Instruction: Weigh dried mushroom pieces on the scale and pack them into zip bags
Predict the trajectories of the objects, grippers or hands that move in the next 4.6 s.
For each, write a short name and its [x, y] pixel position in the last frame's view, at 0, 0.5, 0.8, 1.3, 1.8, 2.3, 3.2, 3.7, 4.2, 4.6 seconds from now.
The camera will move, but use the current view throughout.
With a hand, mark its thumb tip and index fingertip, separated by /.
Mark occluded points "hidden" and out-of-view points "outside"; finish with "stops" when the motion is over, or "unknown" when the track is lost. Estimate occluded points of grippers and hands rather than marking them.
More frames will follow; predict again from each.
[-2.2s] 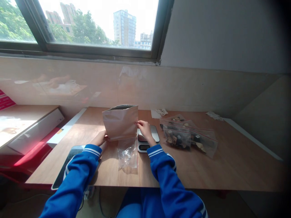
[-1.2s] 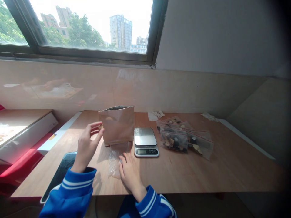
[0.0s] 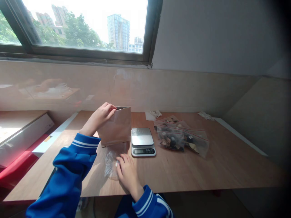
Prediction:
brown kraft paper pouch: [115, 127] [115, 129] [115, 130] [113, 131] [118, 120] stops
empty clear zip bag: [115, 161] [115, 162] [115, 162] [114, 163] [113, 146] [117, 152] stops
clear zip bag of dark mushroom pieces: [171, 139] [171, 139] [171, 139] [171, 139] [171, 139] [171, 139] [171, 139] [171, 139] [177, 148] [158, 157]
right hand: [119, 165]/[116, 158] [120, 158]/[118, 155] [116, 154]/[115, 151] [114, 156]/[113, 150] [114, 138]/[114, 139] [116, 150]/[120, 143] [168, 136]/[166, 132] [169, 137]/[168, 135] [174, 141]/[178, 144] [151, 143]/[154, 148]

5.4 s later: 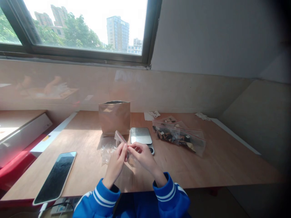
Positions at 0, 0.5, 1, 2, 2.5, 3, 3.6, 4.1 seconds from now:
clear zip bag of dark mushroom pieces: [126, 151] [129, 142] [125, 143] [119, 143] hidden hidden [119, 142] [119, 141]
left hand: [127, 146]/[128, 154] [111, 143]/[121, 151] unknown
right hand: [129, 147]/[128, 149] [141, 131]/[139, 133] [130, 137]/[131, 132] [118, 144]/[116, 141] [123, 133]/[121, 130] [115, 97]/[110, 95] [110, 104]/[112, 104] [112, 105]/[114, 107]

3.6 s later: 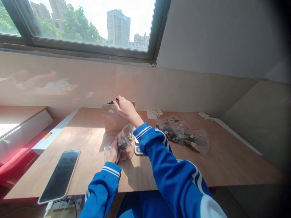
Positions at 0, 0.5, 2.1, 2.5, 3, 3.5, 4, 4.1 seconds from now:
clear zip bag of dark mushroom pieces: [124, 140] [124, 140] [124, 137] [123, 136] [125, 135] [122, 134] stops
left hand: [120, 136]/[123, 138] [118, 136]/[123, 135] [120, 138]/[120, 135] [120, 141]/[120, 132] [122, 141]/[122, 133] [119, 141]/[118, 135] [118, 141]/[117, 138] [118, 142]/[117, 138]
right hand: [115, 102]/[117, 101] [117, 103]/[118, 104] [123, 141]/[121, 136] [127, 136]/[123, 133] [126, 140]/[122, 133] [127, 128]/[127, 124] [121, 99]/[117, 96] [120, 100]/[117, 97]

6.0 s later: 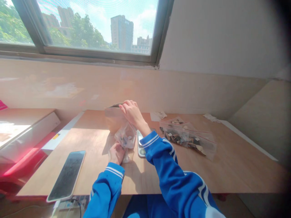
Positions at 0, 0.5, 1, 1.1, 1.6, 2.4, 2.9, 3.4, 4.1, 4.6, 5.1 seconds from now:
left hand: [121, 143]/[122, 136] [125, 141]/[125, 132] [126, 141]/[125, 140] [126, 141]/[125, 141] [128, 142]/[126, 137] [128, 142]/[125, 143] [127, 141]/[126, 140] [127, 140]/[126, 140] [128, 140]/[126, 142] [125, 138]/[124, 140] [121, 138]/[124, 138]
right hand: [121, 106]/[122, 109] [132, 134]/[129, 133] [127, 140]/[126, 137] [128, 139]/[127, 135] [130, 137]/[128, 135] [128, 138]/[128, 139] [131, 136]/[130, 136] [135, 134]/[134, 134] [134, 139]/[132, 138] [150, 126]/[149, 126] [126, 101]/[123, 101]

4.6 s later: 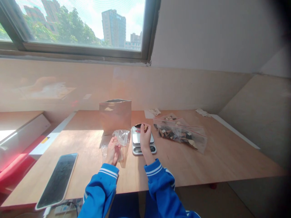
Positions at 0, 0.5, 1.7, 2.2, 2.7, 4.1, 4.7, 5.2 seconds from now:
clear zip bag of dark mushroom pieces: [121, 138] [120, 139] [120, 139] [120, 140] [120, 138] [112, 146] stops
left hand: [118, 137]/[118, 139] [115, 137]/[117, 137] [113, 138]/[115, 137] [114, 138]/[116, 138] [114, 139]/[118, 141] [76, 165]/[53, 169] [78, 166]/[56, 171] [58, 170]/[56, 168]
right hand: [143, 123]/[143, 124] [118, 99]/[115, 100] [114, 104]/[115, 100] [115, 103]/[111, 103] [130, 130]/[131, 132] [118, 150]/[120, 143] [164, 131]/[161, 129] [167, 132]/[170, 130]

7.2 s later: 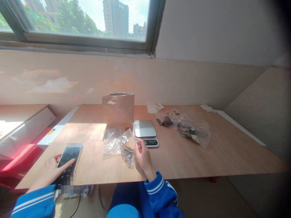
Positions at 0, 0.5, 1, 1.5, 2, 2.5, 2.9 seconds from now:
clear zip bag of pale mushroom slices: [128, 149] [128, 149] [128, 149] [128, 149] [128, 154] [129, 156] [128, 152]
left hand: [72, 158]/[64, 156] [66, 165]/[62, 155] [67, 171]/[61, 157] [62, 158]/[58, 155] [128, 144]/[128, 150] [128, 143]/[126, 151] [129, 141]/[128, 147]
right hand: [137, 145]/[135, 140] [137, 146]/[136, 140] [137, 145]/[136, 141] [138, 145]/[136, 141] [129, 143]/[126, 142] [130, 144]/[129, 150] [129, 144]/[130, 152]

